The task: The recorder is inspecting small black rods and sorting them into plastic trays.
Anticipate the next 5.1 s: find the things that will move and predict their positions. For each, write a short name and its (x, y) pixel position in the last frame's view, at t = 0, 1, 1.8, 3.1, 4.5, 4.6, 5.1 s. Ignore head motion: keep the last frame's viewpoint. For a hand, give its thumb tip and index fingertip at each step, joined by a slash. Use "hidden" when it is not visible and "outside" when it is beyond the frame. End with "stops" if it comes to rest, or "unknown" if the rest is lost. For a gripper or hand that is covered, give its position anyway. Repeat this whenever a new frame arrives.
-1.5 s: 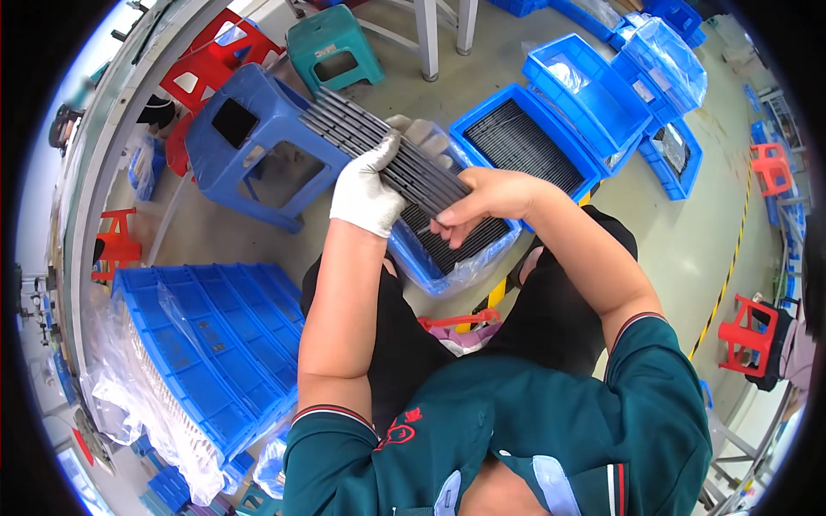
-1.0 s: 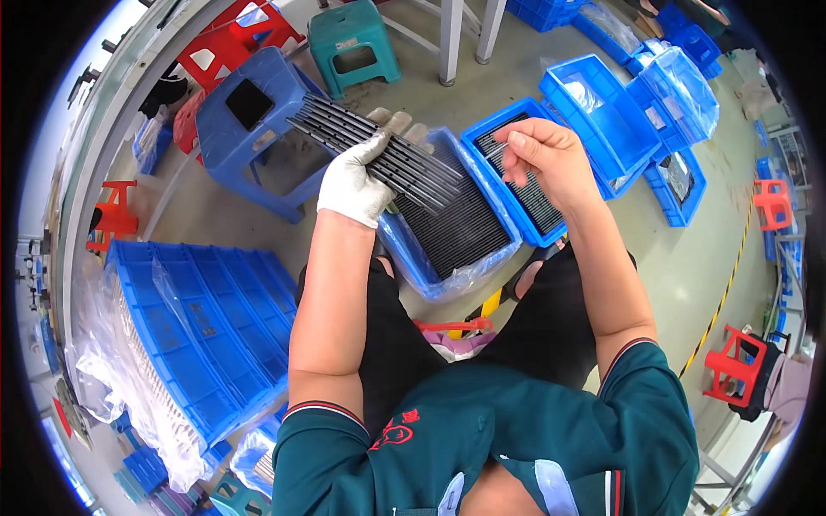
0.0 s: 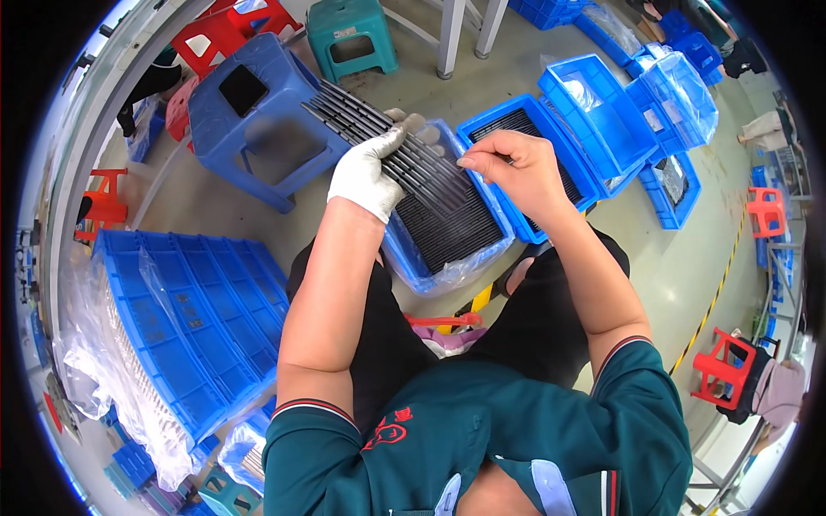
right hand: (470, 160)/(468, 158) (457, 182)/(461, 177) (469, 157)/(478, 154) (454, 184)/(458, 177) (454, 172)/(457, 164) stops

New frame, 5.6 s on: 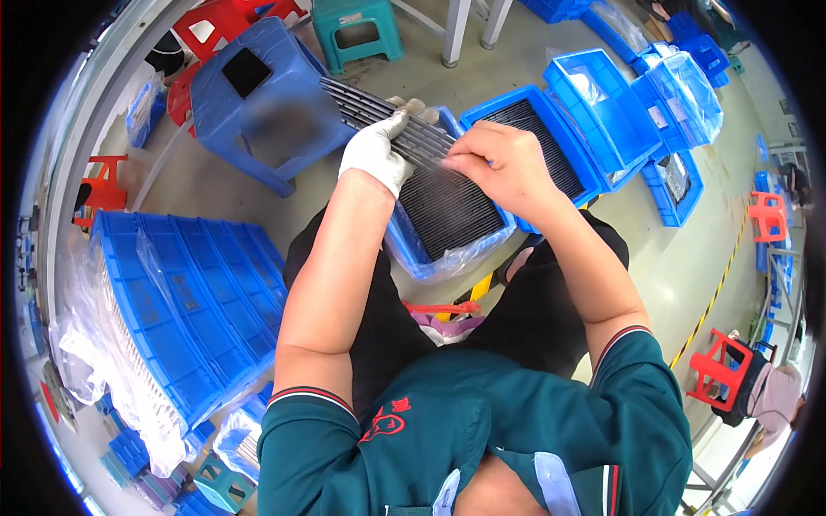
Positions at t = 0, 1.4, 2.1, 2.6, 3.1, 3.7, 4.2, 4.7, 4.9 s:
bunch of black rods: (391, 126) (387, 128) (402, 135) (437, 235) hidden hidden hidden hidden hidden
left hand: (400, 111)/(396, 103) (397, 110)/(393, 105) (418, 135)/(419, 130) (432, 239)/(431, 241) (467, 239)/(462, 238) (463, 226)/(461, 227) (418, 231)/(412, 238) (432, 223)/(423, 224) (459, 239)/(461, 236)
right hand: (454, 163)/(458, 157) (454, 169)/(457, 164) (491, 131)/(498, 123) (589, 135)/(600, 133) (588, 153)/(595, 145) (585, 151)/(592, 143) stops

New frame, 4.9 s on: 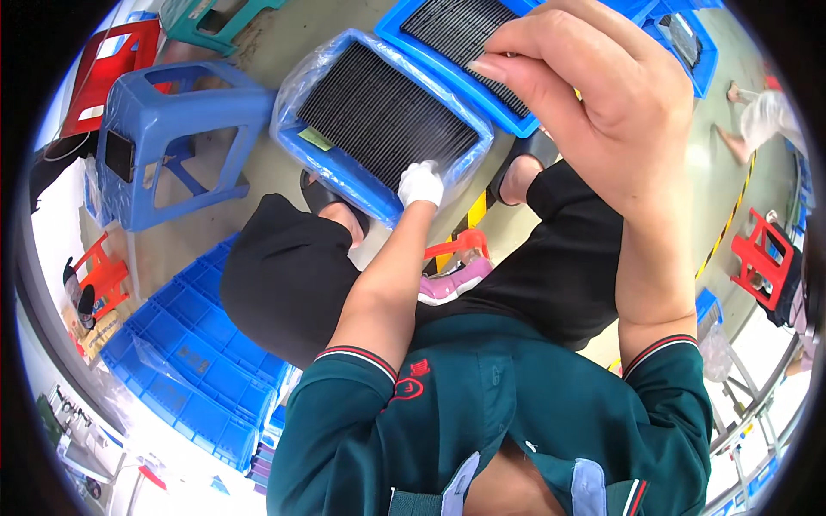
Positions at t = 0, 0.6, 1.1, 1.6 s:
small thin metal pin: hidden hidden (675, 37) (712, 109)
left hand: (431, 170)/(433, 163) (448, 172)/(443, 165) (434, 169)/(427, 157) (478, 82)/(469, 67)
right hand: (497, 75)/(519, 51) (539, 50)/(553, 31) (691, 44)/(699, 40) (726, 120)/(736, 119)

